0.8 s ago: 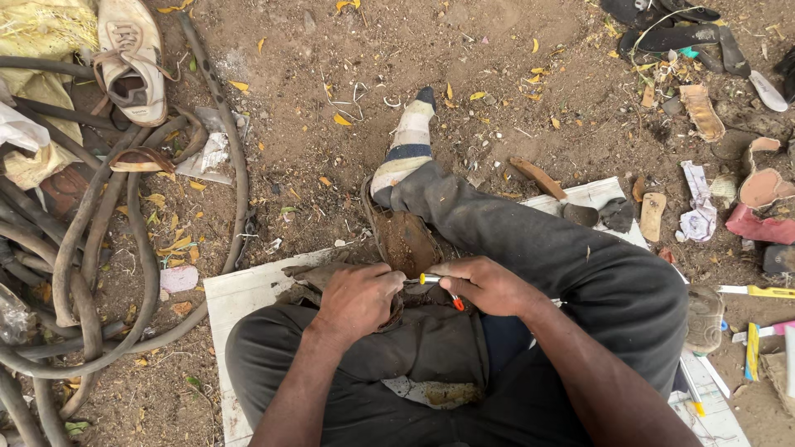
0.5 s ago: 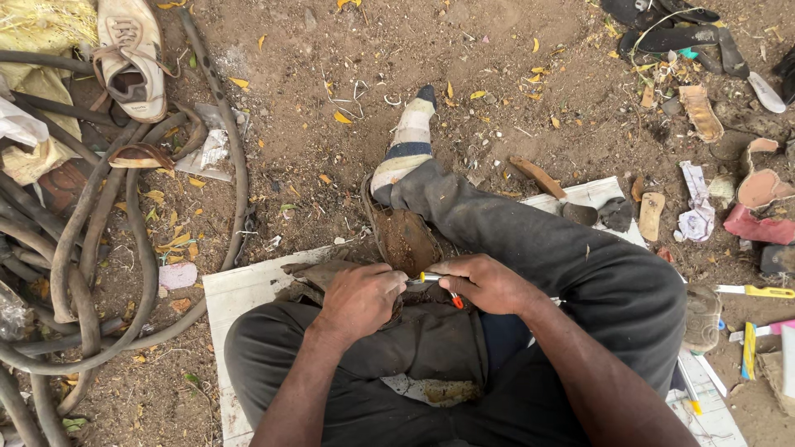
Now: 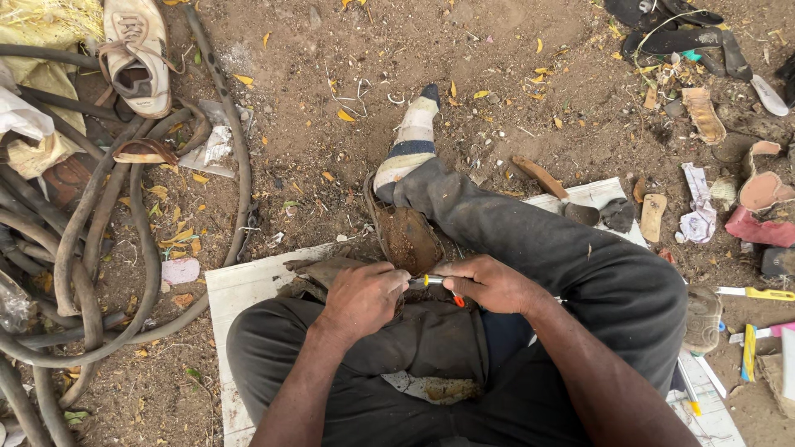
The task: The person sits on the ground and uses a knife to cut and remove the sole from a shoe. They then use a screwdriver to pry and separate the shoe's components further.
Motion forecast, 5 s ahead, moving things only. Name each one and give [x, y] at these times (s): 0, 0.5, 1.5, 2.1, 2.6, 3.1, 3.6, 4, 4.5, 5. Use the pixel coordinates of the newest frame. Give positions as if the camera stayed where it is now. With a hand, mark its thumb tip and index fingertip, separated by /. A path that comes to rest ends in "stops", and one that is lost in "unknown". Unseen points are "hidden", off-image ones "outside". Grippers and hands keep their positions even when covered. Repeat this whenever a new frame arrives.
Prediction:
yellow-handled knife: [429, 281] [426, 289] [424, 288] [425, 305] [424, 313] [423, 308] [428, 292] [418, 278] [431, 300] [443, 321]
dark brown leather shoe upper: [322, 273] [326, 271] [333, 269] [338, 271] [337, 266] [336, 270] [317, 274] [314, 276] [299, 292] [307, 252]
left hand: [399, 288]/[404, 280] [406, 298]/[405, 289] [401, 302]/[397, 294] [396, 316]/[399, 310] [402, 321]/[403, 321] [386, 312]/[391, 312] [392, 274]/[398, 267] [395, 291]/[364, 272] [381, 302]/[368, 283] [344, 253]/[303, 263]
right hand: [446, 284]/[431, 274] [441, 287]/[430, 286] [437, 293]/[427, 282] [437, 305]/[424, 298] [427, 309]/[433, 323] [428, 316]/[436, 323] [429, 297]/[436, 305] [434, 299]/[425, 271] [406, 294]/[395, 270] [450, 331]/[442, 311]

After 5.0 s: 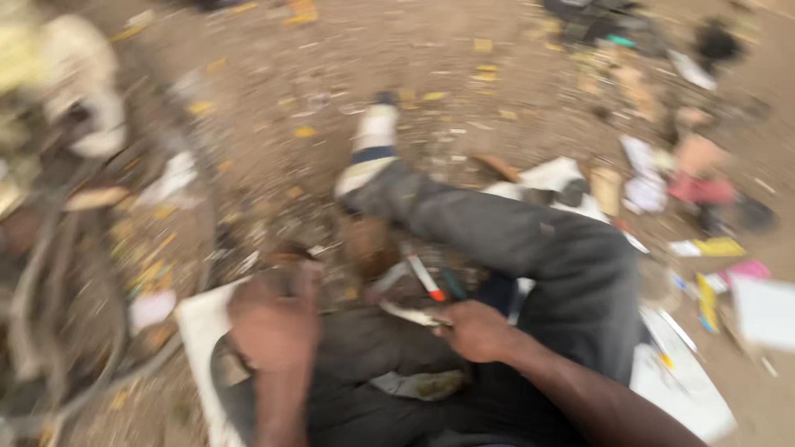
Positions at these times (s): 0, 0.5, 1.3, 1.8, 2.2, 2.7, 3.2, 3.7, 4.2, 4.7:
yellow-handled knife: [425, 319] [413, 311] [458, 274] [441, 288] [445, 226] [415, 246] [372, 226] [338, 131] [332, 95] [324, 127]
brown shoe sole: [370, 246] [370, 246] [324, 242] hidden hidden hidden hidden hidden hidden hidden
dark brown leather shoe upper: [283, 267] outside hidden hidden hidden hidden hidden hidden hidden hidden
left hand: [320, 264]/[280, 279] [722, 193]/[728, 95] [316, 281]/[313, 279] [100, 419]/[80, 428] [302, 231]/[304, 233] [311, 235]/[306, 235] [182, 311]/[160, 306] [230, 309]/[197, 286] [233, 279]/[195, 257] [194, 133]/[150, 95]
right hand: [432, 328]/[423, 310] [440, 328]/[431, 319] [470, 297]/[465, 274] [449, 301]/[444, 279] [450, 249]/[453, 230] [412, 253]/[408, 232] [386, 237]/[385, 218] [349, 140]/[349, 125] [342, 97]/[338, 82] [334, 135]/[329, 117]

